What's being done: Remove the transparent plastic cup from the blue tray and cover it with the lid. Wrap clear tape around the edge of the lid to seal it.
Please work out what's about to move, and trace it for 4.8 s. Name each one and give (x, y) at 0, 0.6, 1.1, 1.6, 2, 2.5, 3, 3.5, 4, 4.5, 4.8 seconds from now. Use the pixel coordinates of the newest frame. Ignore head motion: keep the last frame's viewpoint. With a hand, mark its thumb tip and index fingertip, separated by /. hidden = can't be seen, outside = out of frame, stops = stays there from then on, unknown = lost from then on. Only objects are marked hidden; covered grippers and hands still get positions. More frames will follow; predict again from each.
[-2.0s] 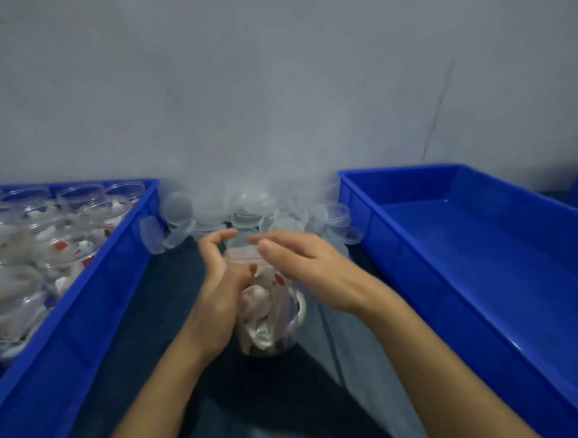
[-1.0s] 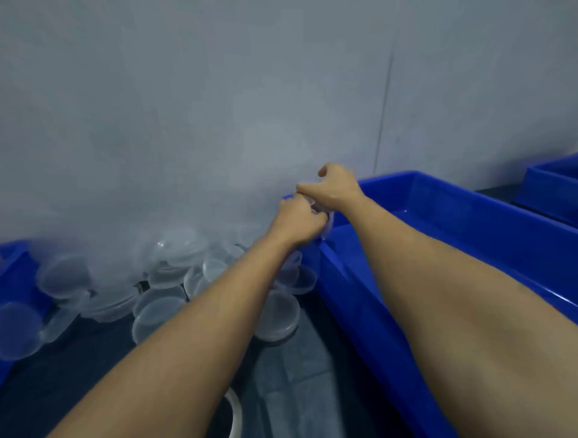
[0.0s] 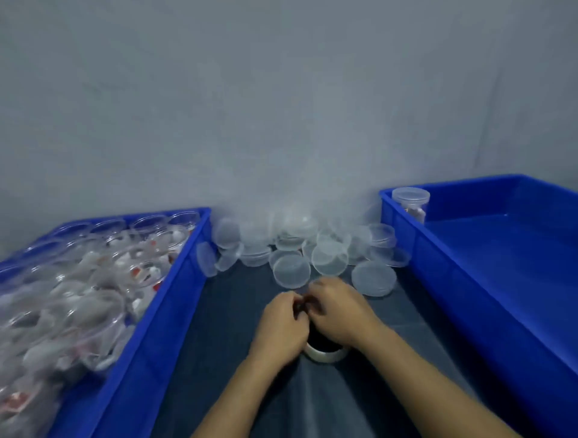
clear plastic cup of tea bags: hidden (121, 301) (120, 281) (243, 314) (252, 302) (254, 299) (252, 299) (258, 303) (254, 303) (259, 305) (264, 304)
round clear plastic lid: hidden hidden hidden hidden hidden hidden (299, 241) (262, 263) (255, 272) (258, 274) (264, 277)
left hand: (303, 315)/(307, 307) (101, 315)/(110, 303) (108, 298)/(104, 305) (239, 300)/(233, 268) (269, 315)/(246, 281) (272, 312)/(245, 278) (272, 308)/(239, 272) (272, 313)/(234, 270) (271, 310)/(233, 271) (274, 312)/(239, 274) (279, 316)/(242, 271)
right hand: (310, 304)/(309, 303) (128, 286)/(120, 269) (143, 261)/(145, 260) (258, 292)/(249, 294) (270, 299)/(253, 282) (294, 286)/(294, 289) (318, 241)/(314, 245) (283, 260)/(282, 266) (272, 281)/(264, 261) (258, 295)/(268, 263) (259, 294)/(272, 267)

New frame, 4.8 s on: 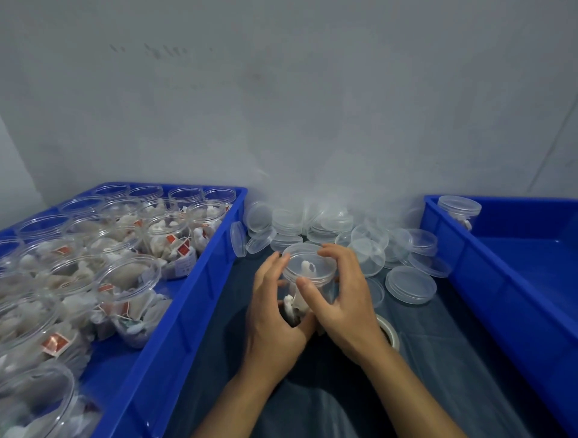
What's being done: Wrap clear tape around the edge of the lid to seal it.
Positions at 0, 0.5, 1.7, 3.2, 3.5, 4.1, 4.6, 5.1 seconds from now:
clear plastic cup of tea bags: (305, 291) (306, 291) (297, 292) (302, 297) (308, 301) (304, 297) (297, 292) (287, 293)
round clear plastic lid: (309, 263) (307, 264) (321, 277) (323, 279) (328, 283) (321, 271) (308, 268) (293, 261)
left hand: (319, 305)/(287, 253) (323, 310)/(287, 255) (318, 314)/(298, 259) (322, 319)/(303, 258) (325, 327)/(312, 262) (327, 316)/(298, 256) (322, 312)/(286, 255) (308, 299)/(276, 257)
right hand: (303, 279)/(317, 254) (298, 285)/(306, 259) (320, 286)/(313, 245) (330, 284)/(318, 239) (329, 267)/(319, 268) (317, 278)/(313, 251) (328, 260)/(320, 243) (329, 344)/(354, 344)

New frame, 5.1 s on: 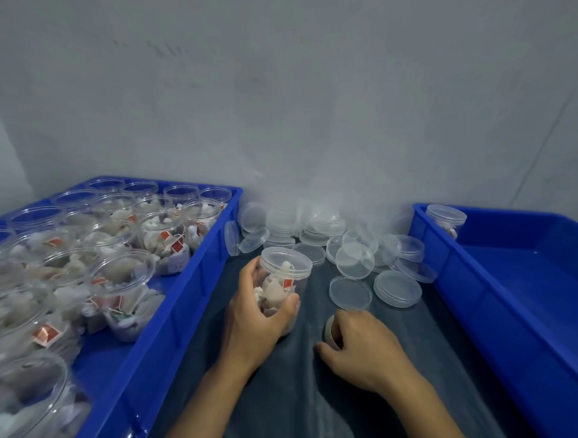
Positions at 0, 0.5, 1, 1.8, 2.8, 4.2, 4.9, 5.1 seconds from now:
roll of clear tape: (348, 332) (326, 284) (329, 278) (324, 280) (326, 277) (334, 273) (327, 276) (331, 277)
left hand: (298, 299)/(269, 256) (302, 302)/(254, 248) (323, 297)/(316, 269) (314, 296)/(309, 288) (304, 296)/(304, 301) (305, 294)/(307, 288) (300, 304)/(302, 306) (300, 307)/(302, 308)
right hand: (317, 343)/(341, 343) (330, 296)/(324, 294) (324, 302)/(323, 261) (314, 303)/(316, 265) (320, 322)/(310, 269) (323, 328)/(318, 268) (328, 336)/(311, 271) (326, 335)/(314, 273)

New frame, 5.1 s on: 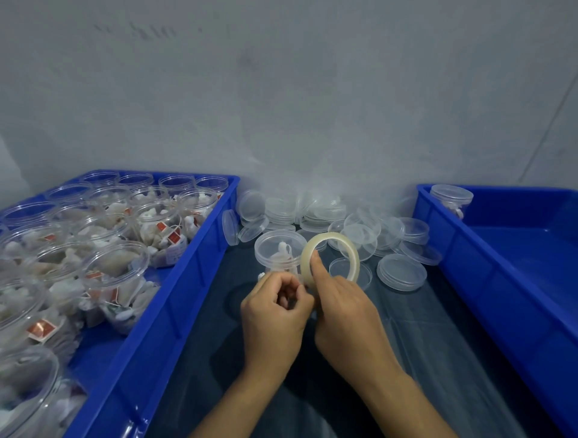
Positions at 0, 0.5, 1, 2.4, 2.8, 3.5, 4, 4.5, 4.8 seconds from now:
clear plastic cup of tea bags: (281, 268) (281, 268) (281, 268) (281, 268) (281, 268) (281, 268) (281, 272) (294, 286) (296, 288)
round clear plastic lid: (281, 247) (281, 247) (281, 247) (281, 247) (281, 247) (281, 247) (282, 247) (298, 256) (300, 257)
roll of clear tape: (330, 262) (335, 263) (336, 264) (330, 262) (347, 268) (343, 282) (348, 287) (352, 292) (352, 292)
left hand: (300, 294)/(301, 295) (311, 288)/(311, 269) (304, 287)/(310, 282) (297, 291)/(298, 287) (301, 290)/(302, 288) (301, 290)/(299, 291) (299, 281)/(264, 239) (315, 288)/(286, 234) (316, 288)/(288, 233)
right hand: (328, 321)/(314, 258) (319, 301)/(312, 251) (321, 302)/(314, 253) (323, 304)/(313, 262) (326, 283)/(325, 250) (324, 282)/(320, 287) (327, 279)/(325, 289) (334, 274)/(333, 282) (336, 274)/(335, 283)

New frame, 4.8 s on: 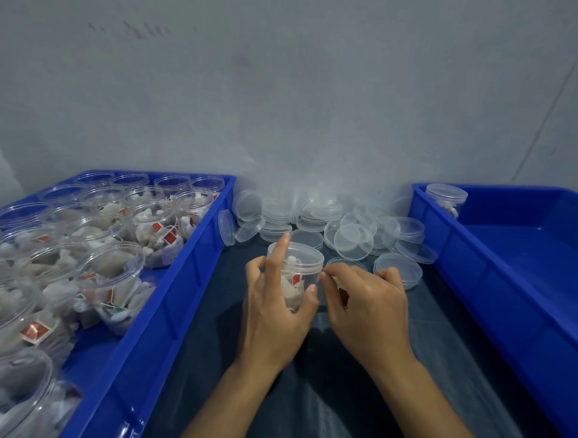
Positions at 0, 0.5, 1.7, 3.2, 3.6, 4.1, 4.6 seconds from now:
clear plastic cup of tea bags: (293, 287) (291, 290) (292, 297) (290, 299) (287, 300) (289, 307) (289, 308)
roll of clear tape: (349, 291) (347, 291) (346, 291) (345, 291) (343, 282) stops
left hand: (313, 287)/(284, 232) (315, 286)/(292, 250) (304, 282)/(284, 254) (307, 275)/(287, 255) stops
right hand: (332, 273)/(331, 282) (324, 278)/(327, 282) (334, 283)/(331, 282) (322, 274)/(328, 283) (336, 273)/(331, 271) (333, 272)/(330, 268) (329, 274)/(323, 262)

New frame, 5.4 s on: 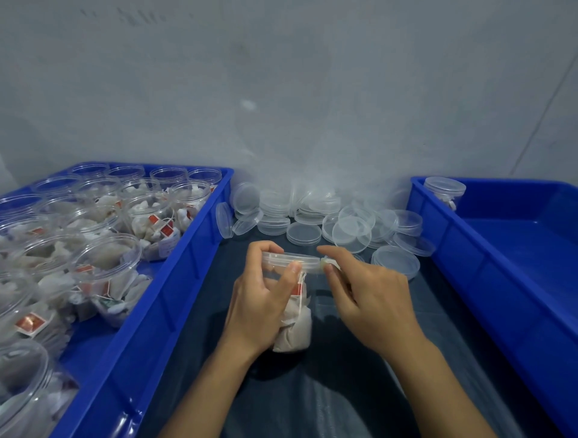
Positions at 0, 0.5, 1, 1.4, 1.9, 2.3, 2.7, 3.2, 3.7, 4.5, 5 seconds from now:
clear plastic cup of tea bags: (289, 303) (291, 303) (282, 290) (279, 295) (281, 298) (283, 298) (290, 293) (289, 290) (292, 292) (285, 297) (287, 299)
roll of clear tape: (348, 273) (346, 276) (344, 277) (343, 278) (345, 285) (346, 287) (346, 288) (345, 279) (344, 279) (342, 280) hidden
left hand: (297, 265)/(284, 256) (296, 265)/(277, 248) (303, 263)/(277, 239) (281, 254)/(273, 246) (273, 254)/(278, 250) (276, 256)/(272, 239) (317, 285)/(282, 231) (311, 293)/(267, 226) (319, 293)/(271, 232) (290, 259)/(273, 247) (288, 257)/(284, 253)
right hand: (331, 266)/(321, 247) (330, 269)/(317, 255) (320, 273)/(309, 252) (318, 270)/(309, 243) (316, 277)/(302, 249) (317, 278)/(304, 255) (322, 274)/(310, 253) (329, 271)/(317, 247) (327, 268)/(317, 254) (329, 274)/(316, 249) (326, 273)/(312, 257)

